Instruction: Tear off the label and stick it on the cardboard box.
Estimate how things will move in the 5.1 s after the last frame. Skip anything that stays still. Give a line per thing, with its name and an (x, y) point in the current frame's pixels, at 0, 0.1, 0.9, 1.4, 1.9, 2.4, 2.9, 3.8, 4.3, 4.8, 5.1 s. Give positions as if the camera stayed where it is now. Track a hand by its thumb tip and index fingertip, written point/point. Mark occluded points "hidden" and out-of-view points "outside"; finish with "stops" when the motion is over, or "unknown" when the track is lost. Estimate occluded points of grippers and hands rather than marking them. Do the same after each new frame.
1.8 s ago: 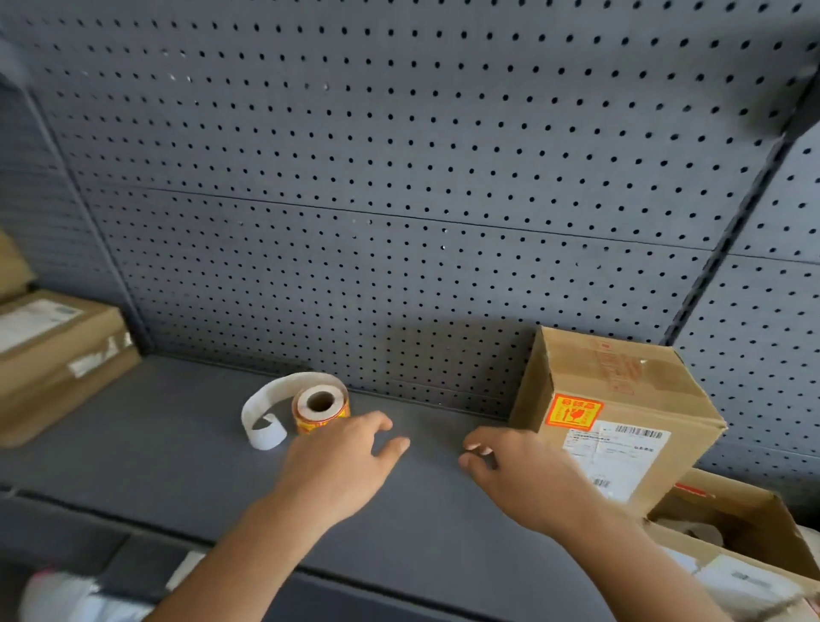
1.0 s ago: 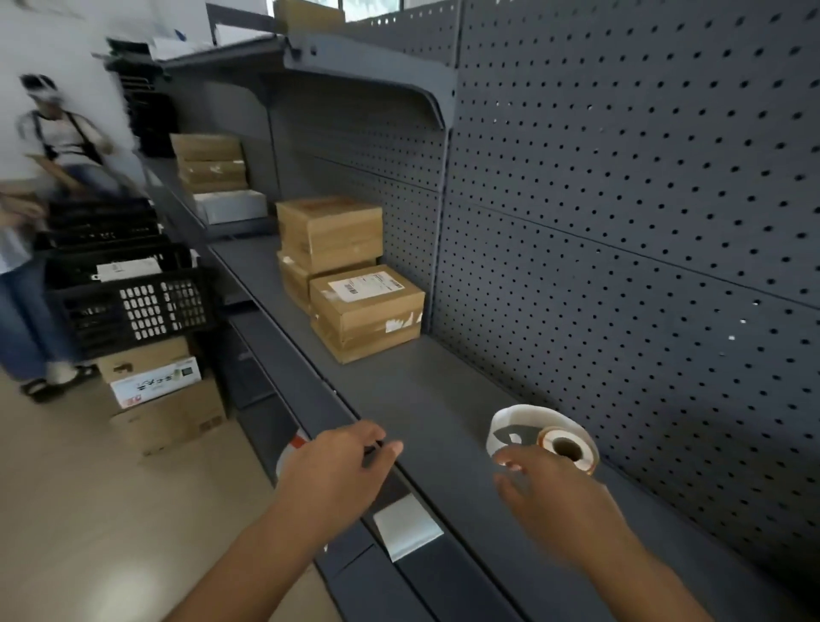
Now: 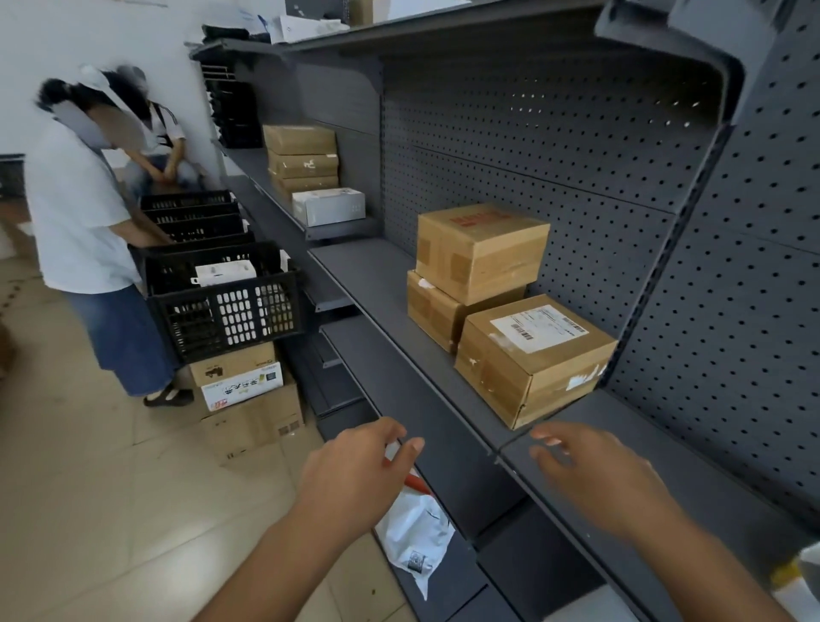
cardboard box with shipping label and MAKEUP print: (533, 359) (533, 359) (533, 359) (525, 360) (532, 362) (602, 391) (655, 432) (671, 428) stops
roll of yellow fragile labels: (805, 577) (805, 577) (805, 577) (805, 577) (805, 577) (805, 577) (805, 577) outside outside outside outside
left hand: (420, 434)/(407, 430) (412, 416)/(400, 413) (453, 320)/(440, 312) (481, 309)/(478, 313) (497, 314)/(496, 322) (553, 334)/(557, 328) (619, 384)/(613, 369) (692, 409)/(706, 377) (770, 453)/(791, 451) outside outside
right hand: (535, 440)/(526, 428) (522, 415)/(512, 411) (551, 336)/(565, 314) (551, 344)/(599, 355) (549, 352)/(564, 356) (635, 391)/(640, 389) (705, 446)/(713, 445) (791, 547)/(818, 552) outside outside outside

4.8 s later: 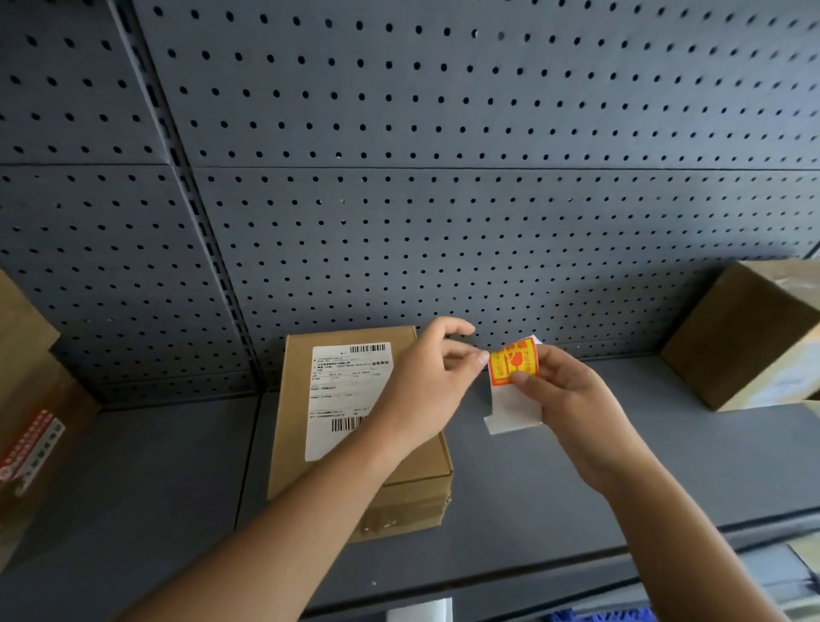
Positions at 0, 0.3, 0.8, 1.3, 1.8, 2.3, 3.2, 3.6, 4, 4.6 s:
roll of yellow fragile labels: (528, 391) (539, 385) (532, 391) (521, 398) (516, 401) (517, 400) (524, 398) (460, 386) stops
yellow and red fragile sticker: (512, 362) (516, 363) (510, 370) (498, 367) (495, 371) (492, 371) (551, 341) (475, 368) (405, 358) (315, 339)
left hand: (485, 349)/(477, 329) (498, 348)/(484, 336) (494, 351)/(481, 325) (472, 357)/(486, 337) (478, 356)/(491, 343) (476, 358)/(487, 346) (471, 353)/(503, 350) (456, 353)/(456, 354) (381, 350)/(381, 354) (299, 328)/(290, 338)
right hand: (514, 371)/(500, 362) (519, 377)/(503, 363) (510, 362)/(510, 331) (505, 362)/(500, 346) (510, 366)/(494, 352) (503, 371)/(496, 368) (570, 321)/(574, 311) (485, 347)/(476, 328) (430, 359)/(426, 340) (331, 328)/(336, 316)

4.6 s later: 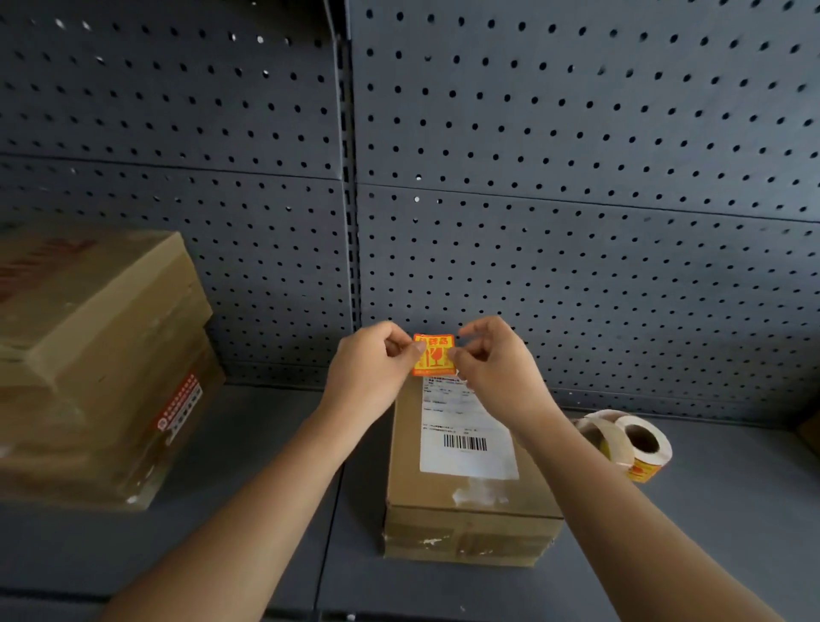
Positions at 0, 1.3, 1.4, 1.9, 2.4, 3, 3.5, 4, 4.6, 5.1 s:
roll of yellow fragile labels: (634, 448) (634, 448) (634, 448) (634, 448) (634, 448) (634, 448) (634, 448) (634, 448) (604, 445) (644, 448)
yellow and red fragile sticker: (434, 354) (414, 345) (413, 345) (411, 348) (412, 351) (411, 350) (413, 350) (419, 353) (432, 349) (432, 349)
left hand: (421, 341)/(411, 349) (410, 345)/(399, 352) (410, 345)/(400, 354) (406, 342)/(402, 334) (403, 335)/(407, 344) (403, 331)/(409, 358) (400, 335)/(404, 345) (401, 338)/(409, 351) (419, 359)/(407, 342) (425, 423)/(403, 393)
right hand: (451, 346)/(458, 334) (437, 350)/(429, 345) (435, 351)/(428, 347) (424, 340)/(436, 331) (421, 343)/(448, 352) (434, 338)/(442, 349) (442, 339)/(444, 349) (456, 347)/(442, 339) (601, 423)/(586, 417) (543, 435)/(530, 427)

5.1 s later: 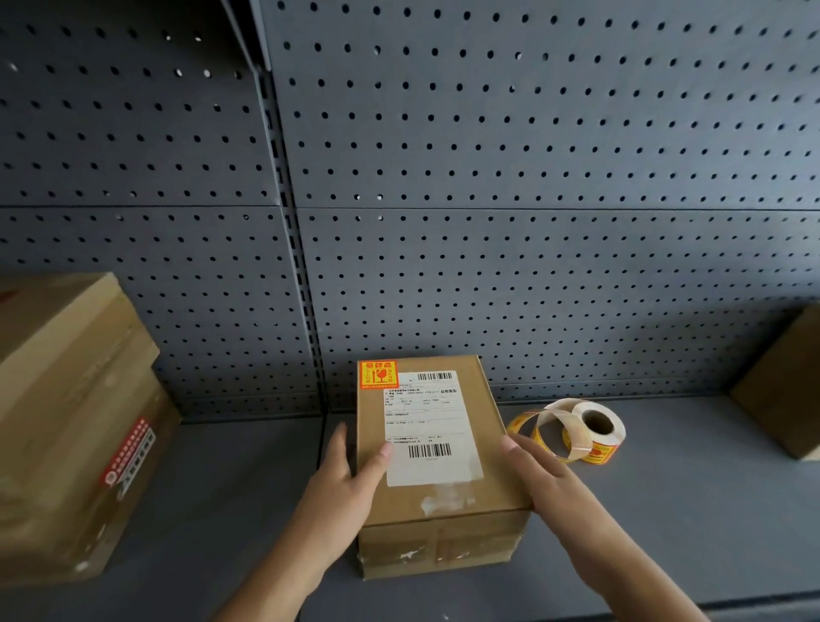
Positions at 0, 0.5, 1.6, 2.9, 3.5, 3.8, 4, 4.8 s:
cardboard box with shipping label and MAKEUP print: (439, 464) (438, 432) (446, 430) (435, 437) (429, 438) (428, 437) (428, 437) (426, 423)
left hand: (389, 438)/(366, 410) (398, 472)/(366, 402) (371, 535)/(345, 476) (419, 547)/(369, 427) (406, 499)/(367, 421) (400, 584)/(366, 494) (423, 604)/(398, 508) (380, 513)/(341, 411)
right hand: (504, 433)/(492, 426) (500, 474)/(505, 417) (540, 444)/(526, 409) (541, 459)/(509, 457) (531, 477)/(503, 476) (526, 399)/(509, 385) (504, 371)/(491, 353) (523, 436)/(501, 424)

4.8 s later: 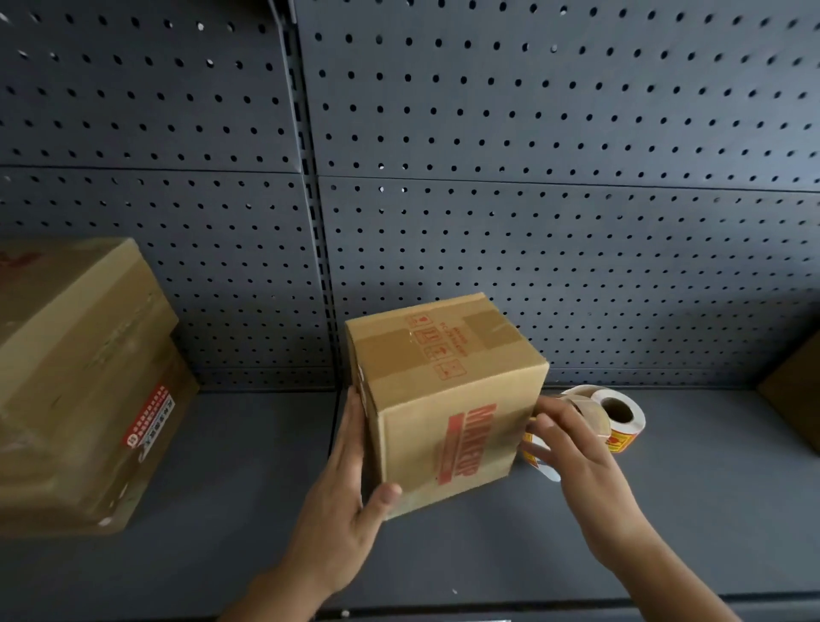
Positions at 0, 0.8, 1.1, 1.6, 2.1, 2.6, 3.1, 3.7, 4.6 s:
cardboard box with shipping label and MAKEUP print: (445, 401) (445, 409) (440, 429) (445, 461) stops
roll of yellow fragile labels: (612, 419) (612, 419) (612, 419) (612, 419) (612, 419) (617, 418) (607, 424) (610, 420) (591, 412)
yellow and red fragile sticker: hidden hidden hidden hidden hidden (547, 410) (592, 388) (585, 392) (578, 391)
left hand: (397, 487)/(358, 385) (389, 437)/(382, 391) (378, 407)/(392, 404) (388, 412)/(383, 445) (389, 407)/(350, 355) (437, 380)/(427, 340) (556, 371)/(555, 355) (561, 379)/(557, 355) (555, 375)/(563, 371)
right hand: (542, 420)/(519, 406) (500, 435)/(504, 385) (520, 404)/(504, 375) (507, 405)/(490, 422) (544, 453)/(550, 433) (559, 415)/(567, 435) (601, 390)/(584, 381) (600, 390)/(608, 357) (585, 388)/(571, 374)

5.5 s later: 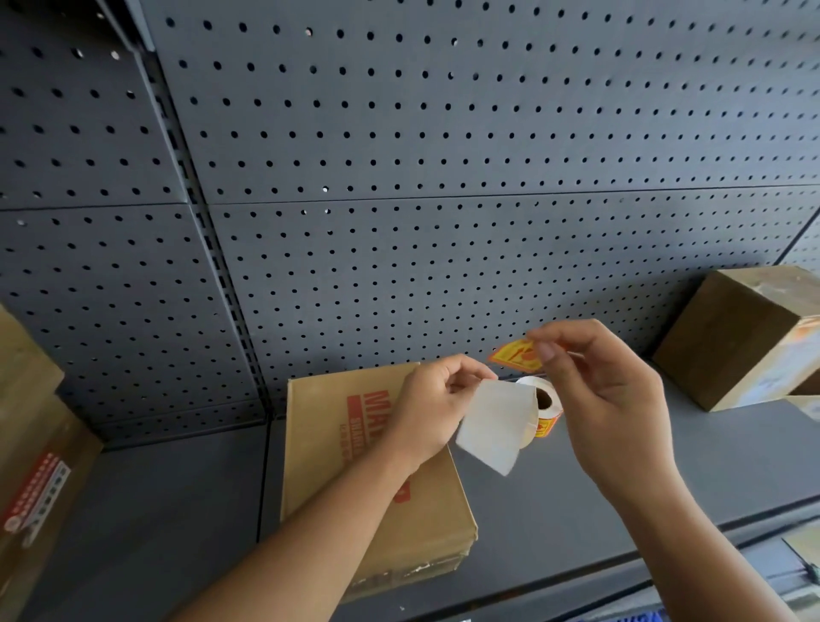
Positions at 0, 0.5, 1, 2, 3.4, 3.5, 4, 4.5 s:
yellow and red fragile sticker: (519, 355) (496, 366) (349, 374) (316, 387) stops
left hand: (476, 384)/(491, 382) (459, 338)/(469, 353) (326, 370)/(331, 374) (303, 378)/(294, 385) (298, 381)/(293, 385) (298, 383)/(292, 387) (297, 377)/(284, 369) (295, 371)/(306, 376)
right hand: (543, 347)/(533, 344) (505, 348)/(500, 324) (372, 363)/(370, 342) (333, 369)/(323, 371) (334, 374)/(325, 378) (333, 374)/(326, 378) (333, 379)/(333, 372) (328, 370)/(347, 375)

